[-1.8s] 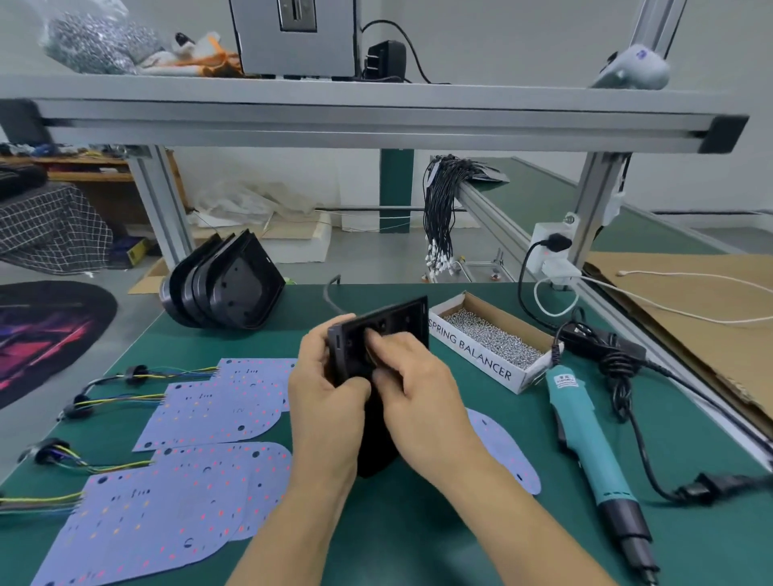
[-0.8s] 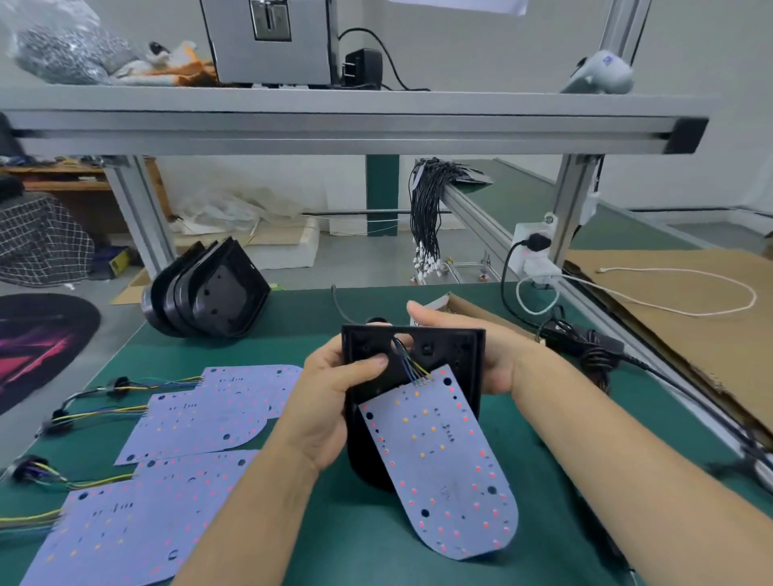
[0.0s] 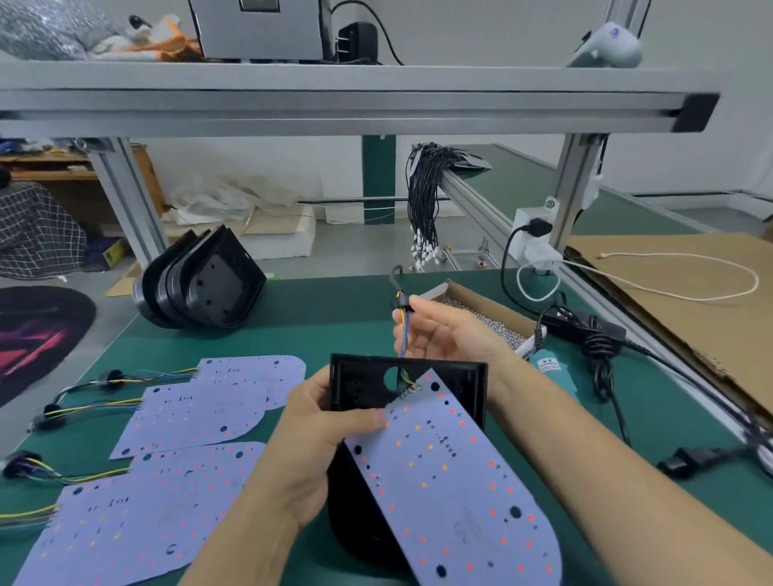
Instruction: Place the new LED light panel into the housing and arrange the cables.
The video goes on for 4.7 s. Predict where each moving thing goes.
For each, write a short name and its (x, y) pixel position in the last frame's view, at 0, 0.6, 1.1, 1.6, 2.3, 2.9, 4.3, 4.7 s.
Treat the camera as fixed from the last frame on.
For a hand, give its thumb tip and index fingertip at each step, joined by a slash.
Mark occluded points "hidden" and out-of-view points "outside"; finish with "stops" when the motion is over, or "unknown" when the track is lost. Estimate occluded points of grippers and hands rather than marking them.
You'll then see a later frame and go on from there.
black plastic lamp housing: (368, 453) (366, 464) (355, 456) (359, 475) (380, 479) (393, 448) (392, 449) (408, 469)
lavender LED light panel: (457, 483) (434, 513) (426, 495) (428, 474) (400, 420) (386, 406) (394, 442) (404, 475)
black cable with white connector: (396, 280) (402, 327) (364, 251) (355, 296) stops
left hand: (390, 433)/(392, 388) (389, 455)/(400, 411) (385, 450)/(385, 407) (362, 418)/(364, 388) (341, 356)/(370, 369) (318, 343)/(375, 357) (362, 350)/(381, 362) (372, 389)/(396, 388)
right hand: (406, 298)/(396, 309) (439, 334)/(428, 381) (406, 267)/(392, 284) (476, 356)/(482, 371) (436, 391)/(437, 403) (436, 390)/(429, 393) (414, 389)/(406, 346) (412, 379)/(375, 362)

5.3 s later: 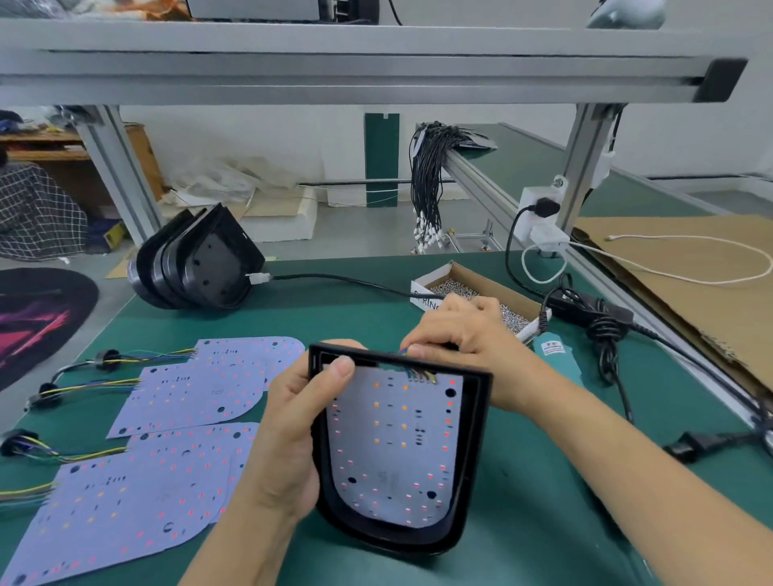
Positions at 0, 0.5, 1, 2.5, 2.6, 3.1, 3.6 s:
black plastic lamp housing: (396, 449) (390, 429) (400, 433) (427, 454) (422, 453) (425, 478) (428, 475)
lavender LED light panel: (394, 445) (391, 424) (400, 431) (436, 473) (431, 472) hidden hidden
black cable with white connector: (368, 285) (353, 274) (353, 274) (388, 281) (384, 282) (390, 293) (409, 302)
left hand: (360, 374)/(370, 359) (374, 355)/(375, 344) (385, 371)/(380, 352) (430, 399)/(411, 405) (444, 426)/(421, 414) (454, 508)/(427, 429) (428, 460)/(421, 420)
right hand: (398, 348)/(397, 361) (449, 358)/(426, 339) (424, 366)/(411, 354) (411, 328)/(415, 340) (414, 330)/(410, 339) (411, 347)/(399, 356) (422, 336)/(418, 351)

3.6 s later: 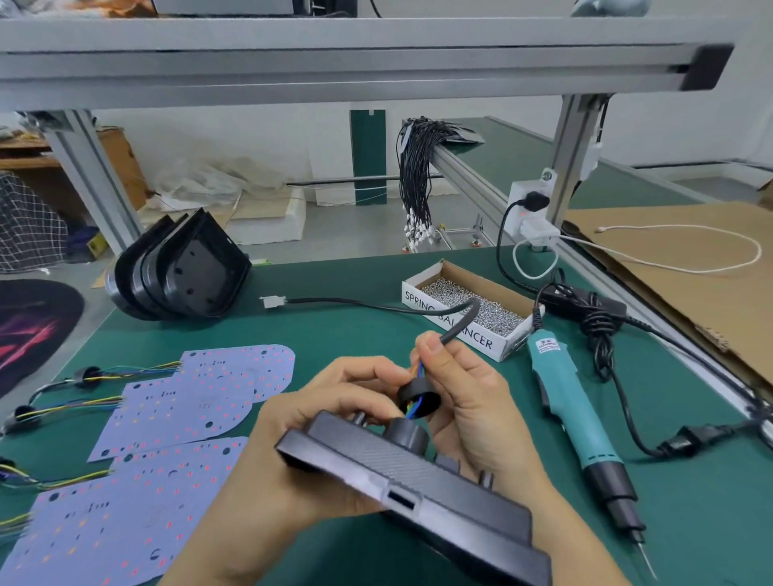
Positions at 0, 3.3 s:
black plastic lamp housing: (423, 498) (428, 520)
black cable with white connector: (399, 309) (403, 324)
left hand: (422, 484)/(414, 437) (397, 475)/(385, 402)
right hand: (413, 344)/(410, 360) (411, 409)/(387, 421)

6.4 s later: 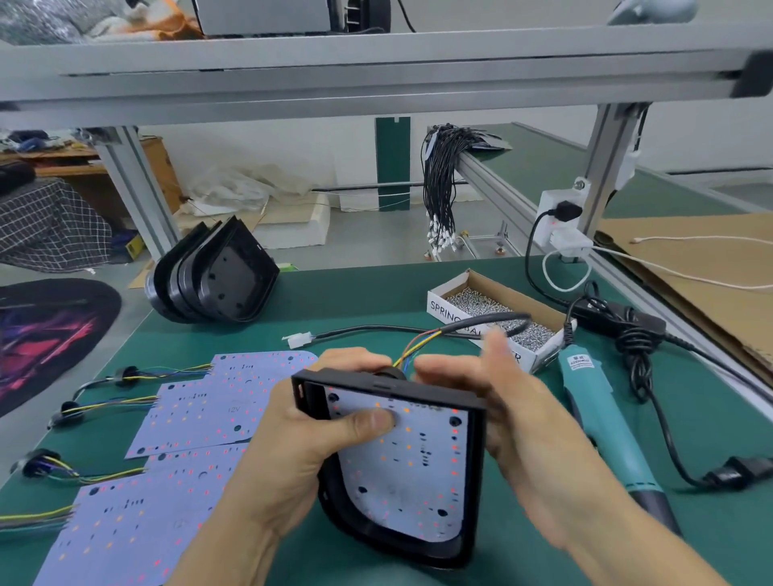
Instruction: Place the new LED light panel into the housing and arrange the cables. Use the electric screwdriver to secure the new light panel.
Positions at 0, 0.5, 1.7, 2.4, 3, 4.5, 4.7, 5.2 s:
black plastic lamp housing: (396, 465) (415, 471) (403, 441) (405, 442) (411, 433) stops
lavender LED light panel: (401, 462) (417, 474) (402, 445) (407, 444) (418, 431) stops
black cable with white connector: (441, 331) (455, 332) (489, 299) (417, 327) stops
teal electric screwdriver: (609, 435) (609, 435) (609, 435) (617, 446) outside outside (769, 312) (625, 317)
left hand: (396, 433)/(391, 370) (414, 432)/(416, 382) (392, 369)/(389, 341) (379, 374)/(355, 375) (387, 363)/(353, 330) (531, 333)/(531, 324) (445, 374)/(451, 351) (424, 483)/(408, 426)
right hand: (472, 340)/(405, 365) (418, 426)/(400, 380) (404, 392)/(392, 339) (586, 454)/(622, 444) (725, 364)/(743, 335) (710, 312)/(765, 320) (676, 300)/(729, 313) (548, 291)/(595, 311)

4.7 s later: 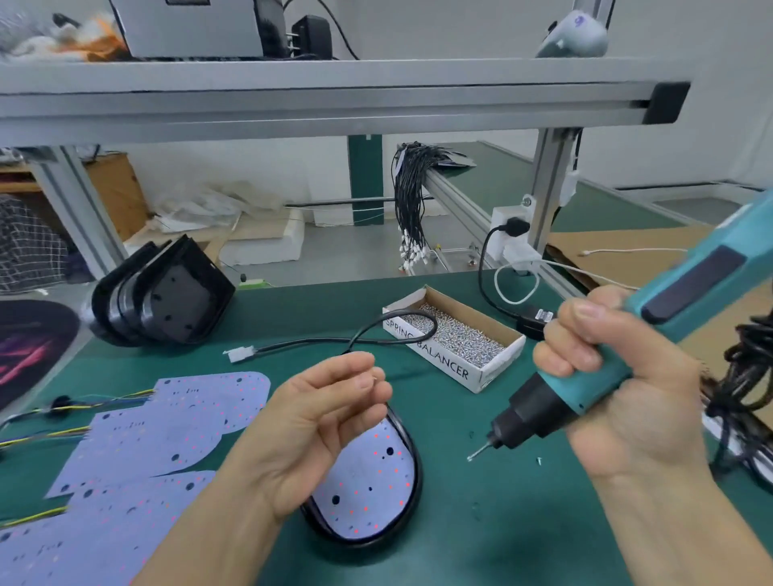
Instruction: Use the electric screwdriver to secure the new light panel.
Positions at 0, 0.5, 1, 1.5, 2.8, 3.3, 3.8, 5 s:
black plastic lamp housing: (362, 477) (362, 477) (362, 477) (362, 477) (357, 443) (363, 443) (360, 443) (310, 440)
lavender LED light panel: (365, 481) (365, 481) (365, 481) (365, 481) (356, 443) (358, 444) (358, 444) (306, 442)
teal electric screwdriver: (646, 326) (499, 338) (478, 339) (509, 361) (475, 369) (463, 357) (434, 355) (557, 425)
small silver screw: hidden (328, 460) (320, 461) (344, 445) (364, 488) (368, 487) (361, 491) (335, 492)
left hand: (373, 394)/(379, 370) (324, 512)/(329, 450) (317, 519)/(327, 459) (344, 462)/(341, 438) (347, 453)/(253, 394) (352, 451)/(332, 418) (356, 449)/(340, 414) (314, 448)/(304, 387)
right hand: (575, 316)/(619, 327) (446, 311)/(488, 330) (429, 315)/(471, 328) (449, 329)/(486, 352) (417, 374)/(447, 382) (404, 376)/(431, 377) (394, 358)/(414, 372) (534, 387)/(536, 399)

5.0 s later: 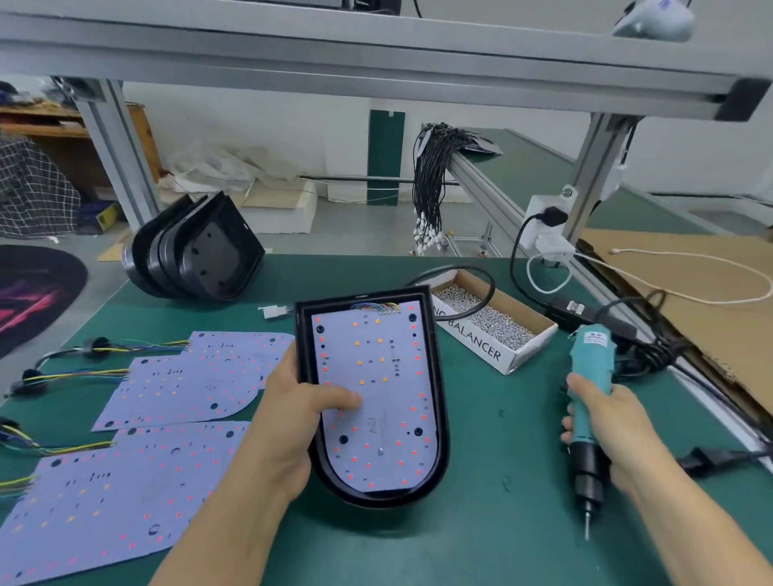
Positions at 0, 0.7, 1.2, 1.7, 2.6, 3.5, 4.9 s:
black plastic lamp housing: (374, 396) (407, 420) (411, 406) (403, 385) stops
lavender LED light panel: (376, 396) (409, 419) (413, 409) (411, 383) stops
teal electric screwdriver: (589, 411) (490, 362) (580, 313) (741, 247) (588, 311) (495, 258) (735, 273)
small silver screw: (380, 451) (401, 476) hidden hidden hidden hidden hidden
small silver screw: hidden hidden hidden hidden (417, 398) (408, 347) hidden
left hand: (362, 408)/(352, 350) (386, 366)/(381, 356) (386, 388)/(325, 346) (493, 330)/(501, 329) (422, 399)/(440, 396) (418, 404)/(426, 374) (499, 330)/(502, 340)
right hand: (568, 373)/(567, 385) (428, 360)/(457, 358) (518, 313)/(544, 306) (629, 253)/(671, 285) (526, 279)/(569, 312) (425, 267)/(447, 288) outside/(699, 263)

